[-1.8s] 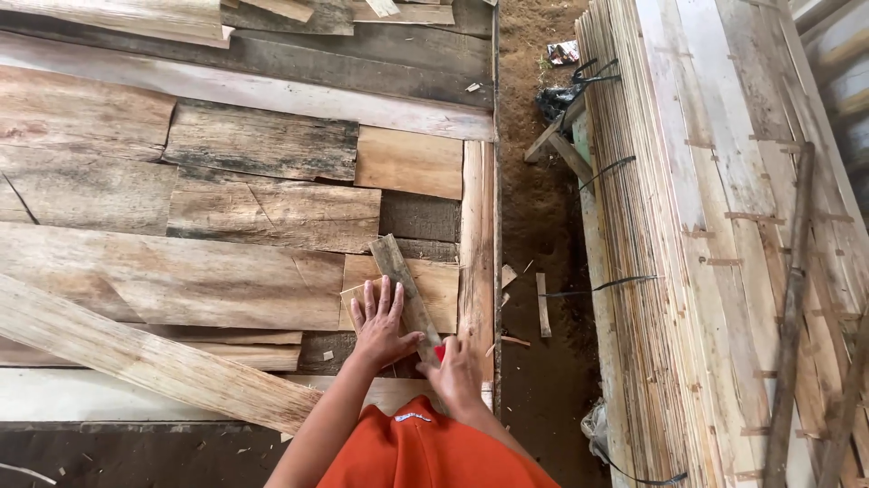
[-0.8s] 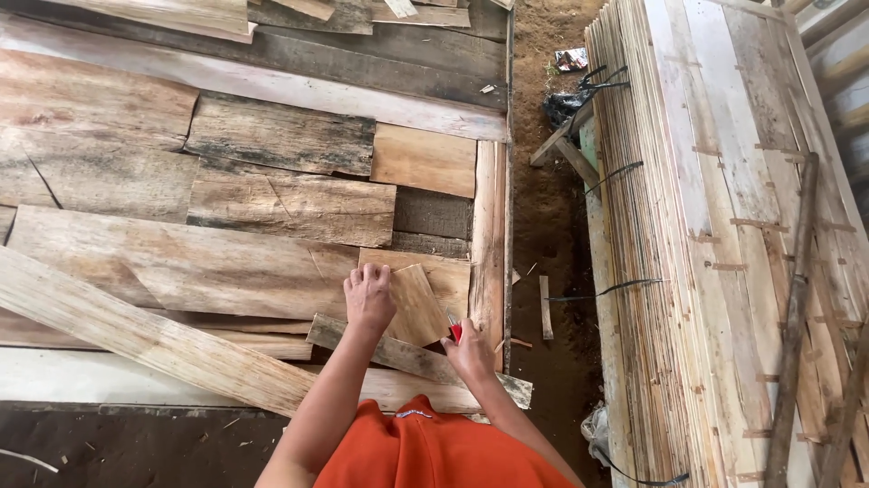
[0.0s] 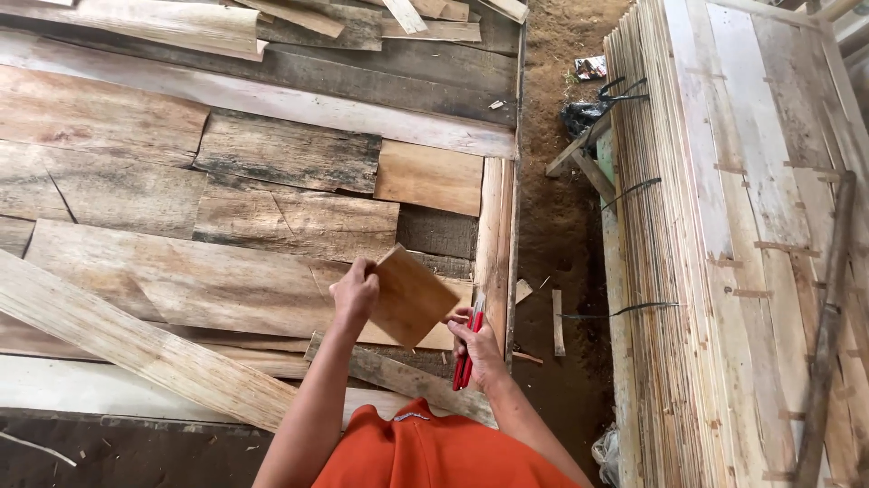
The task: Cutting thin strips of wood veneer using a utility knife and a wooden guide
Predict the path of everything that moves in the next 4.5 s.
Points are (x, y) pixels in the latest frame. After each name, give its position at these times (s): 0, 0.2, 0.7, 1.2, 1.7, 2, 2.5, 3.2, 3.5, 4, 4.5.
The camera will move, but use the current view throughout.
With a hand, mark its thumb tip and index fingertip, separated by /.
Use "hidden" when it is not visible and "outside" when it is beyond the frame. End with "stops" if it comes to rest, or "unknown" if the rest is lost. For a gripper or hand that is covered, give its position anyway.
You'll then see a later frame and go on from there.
red utility knife: (470, 342) (475, 324) (492, 285) (482, 278) (470, 259) (472, 258) (482, 259) (463, 260) (456, 259) (468, 255) (468, 256)
small square veneer piece: (409, 297) (425, 278) (439, 261) (430, 257) (427, 251) stops
left hand: (372, 280)/(375, 271) (386, 270)/(385, 258) (387, 268)/(385, 240) (394, 264)/(385, 236) (393, 262)/(393, 239) (395, 264)/(394, 239) (388, 263)/(383, 233) (388, 268)/(377, 240) (395, 273)/(382, 240) stops
right hand: (450, 323)/(459, 312) (456, 304)/(463, 294) (474, 273)/(479, 264) (464, 269)/(469, 262) (458, 266)/(462, 256) (457, 266)/(463, 251) (466, 259)/(475, 255) (446, 275)/(458, 244) (440, 276)/(454, 242) (454, 264)/(467, 241) (452, 264)/(464, 251)

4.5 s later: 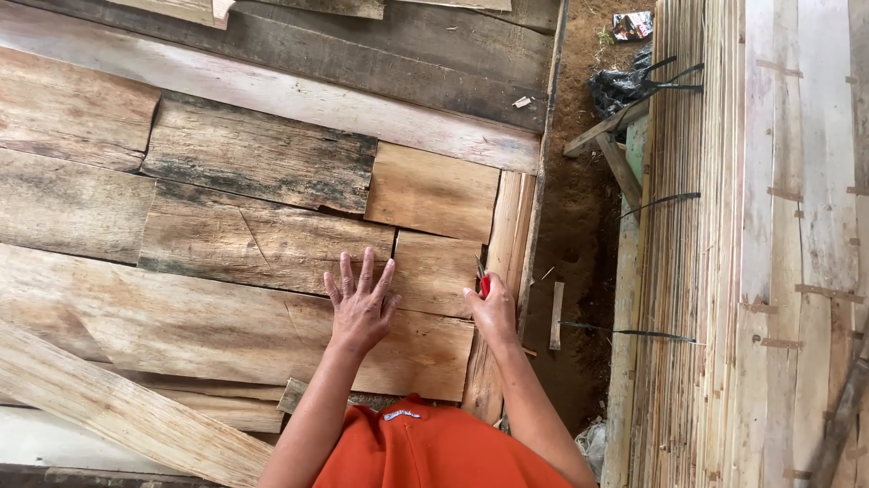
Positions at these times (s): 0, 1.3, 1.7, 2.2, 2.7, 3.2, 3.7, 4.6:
right hand: (464, 293)/(479, 276) (457, 296)/(466, 273) (470, 293)/(479, 271) (473, 289)/(483, 267) (470, 290)/(480, 268) (465, 293)/(479, 267) (468, 298)/(479, 268) (481, 302)/(481, 269)

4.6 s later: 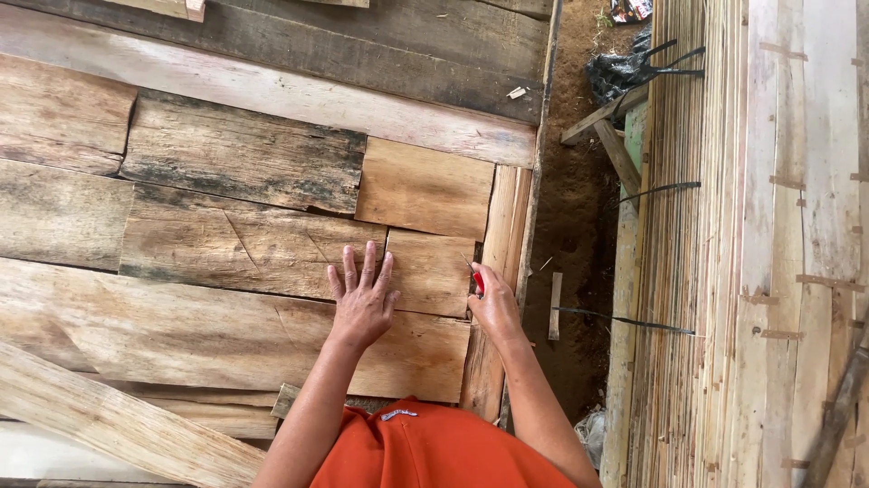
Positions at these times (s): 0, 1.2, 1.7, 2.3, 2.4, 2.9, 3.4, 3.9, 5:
red utility knife: (478, 281) (477, 282) (471, 283) (459, 288) (458, 289) (459, 288) (457, 287) (455, 287) (410, 387)
left hand: (397, 296)/(389, 258) (398, 295)/(389, 256) (398, 294)/(389, 256) (395, 298)/(394, 256) (394, 299)/(399, 256) (396, 302)/(412, 260) (390, 299)/(412, 262) (395, 302)/(412, 264) (382, 401)/(379, 388)
right hand: (475, 299)/(474, 265) (471, 300)/(472, 268) (471, 297)/(475, 262) (449, 304)/(457, 262) (448, 306)/(456, 264) (448, 305)/(458, 262) (448, 303)/(456, 264) (448, 303)/(456, 263) (406, 403)/(406, 382)

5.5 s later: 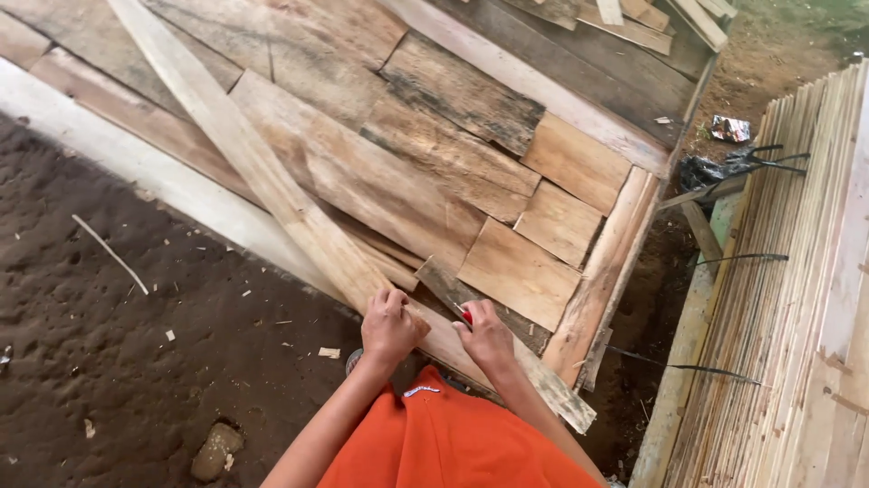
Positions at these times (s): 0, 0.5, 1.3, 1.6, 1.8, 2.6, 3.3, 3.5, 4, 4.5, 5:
red utility knife: (466, 316) (422, 319) (487, 336) (494, 335) (530, 315) (522, 270) (520, 295) (504, 303) (482, 313) (475, 294) (485, 275)
weathered wooden guide slat: (513, 350) (513, 350) (484, 343) (517, 383) (526, 330) (552, 278) (537, 263) stops
long pale veneer strip: (238, 142) (217, 149) (246, 115) (281, 113) (287, 117) (223, 136) (250, 203) (244, 204) (217, 231) (241, 207) (240, 224)
left hand: (409, 315)/(406, 305) (329, 298)/(310, 284) (368, 282)/(362, 264) (389, 280)/(381, 259) (400, 281)/(391, 261) (446, 300)/(440, 285) (314, 242)/(336, 226) (316, 240)/(337, 222) (353, 249)/(332, 213) (384, 255)/(382, 219) (416, 288)/(411, 232)
right hand: (455, 326)/(464, 310) (405, 331)/(414, 319) (480, 351)/(486, 330) (489, 349)/(487, 339) (525, 323)/(525, 314) (496, 274)/(496, 269) (516, 303)/(513, 280) (500, 304)/(504, 287) (487, 300)/(481, 292) (446, 280)/(479, 253) (456, 271)/(487, 287)

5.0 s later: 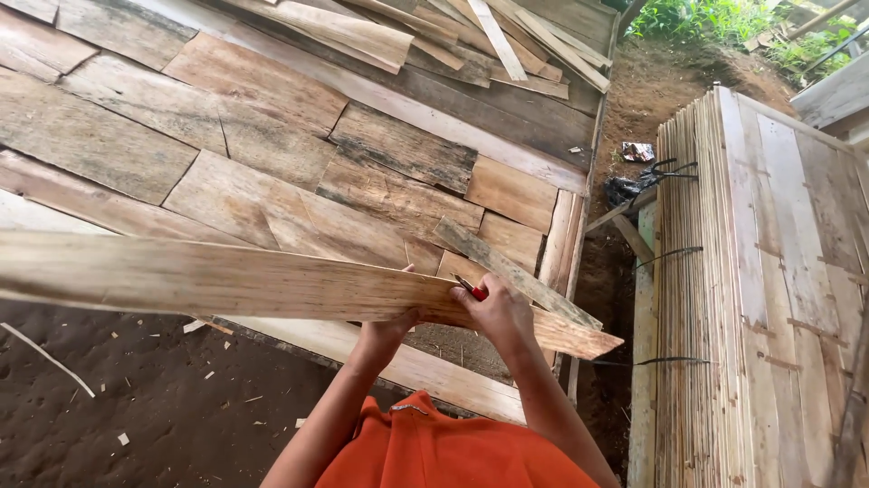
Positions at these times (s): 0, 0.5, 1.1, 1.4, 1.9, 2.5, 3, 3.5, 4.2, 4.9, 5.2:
red utility knife: (477, 291) (476, 290) (470, 321) (470, 318) (477, 314) (518, 310) (510, 352) (509, 353) (505, 334) (538, 311) (540, 309)
long pale veneer strip: (258, 283) (260, 274) (257, 253) (226, 258) (194, 229) (225, 262) (246, 273) (271, 304) (296, 310) (320, 308) (341, 301)
left hand: (422, 314)/(406, 267) (414, 312)/(410, 300) (369, 290)/(364, 278) (361, 296)/(353, 285) (313, 267)/(339, 288) (311, 279)/(309, 278) (338, 297)/(335, 305) (374, 338)/(370, 347) (462, 355)/(463, 330) (459, 348)/(464, 322) (457, 344)/(465, 321)
right hand: (452, 293)/(480, 302) (456, 289)/(475, 303) (444, 320)/(455, 264) (448, 317)/(470, 273) (455, 312)/(463, 304) (489, 297)/(500, 300) (502, 314)/(501, 333) (492, 338)/(495, 350) (488, 330)/(495, 343) (531, 310)/(535, 294) (536, 312)/(538, 283)

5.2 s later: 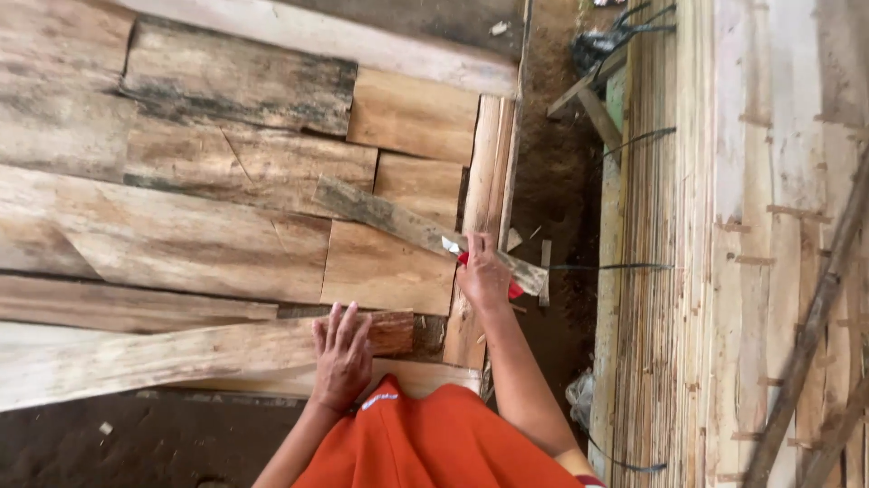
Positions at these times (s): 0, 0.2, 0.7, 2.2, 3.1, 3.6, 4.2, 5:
red utility knife: (475, 264) (470, 288) (410, 388) (398, 396) (394, 395) (408, 333) (386, 323) (392, 364)
weathered wooden guide slat: (432, 237) (421, 239) (394, 317) (379, 315) stops
long pale veneer strip: (176, 355) (154, 360) (131, 360) (152, 356) (150, 356) (145, 357) (142, 353) (156, 357)
left hand: (365, 343)/(369, 315) (367, 341)/(371, 314) (356, 341)/(368, 304) (386, 350)/(380, 310) (381, 348)/(378, 307) (379, 350)/(375, 307) (373, 350)/(373, 310) (379, 354)/(374, 311)
right hand: (470, 268)/(470, 229) (454, 293)/(462, 257) (392, 389)/(411, 340) (369, 398)/(397, 350) (372, 394)/(397, 350) (408, 338)/(412, 332) (383, 331)/(390, 328) (387, 375)/(397, 373)

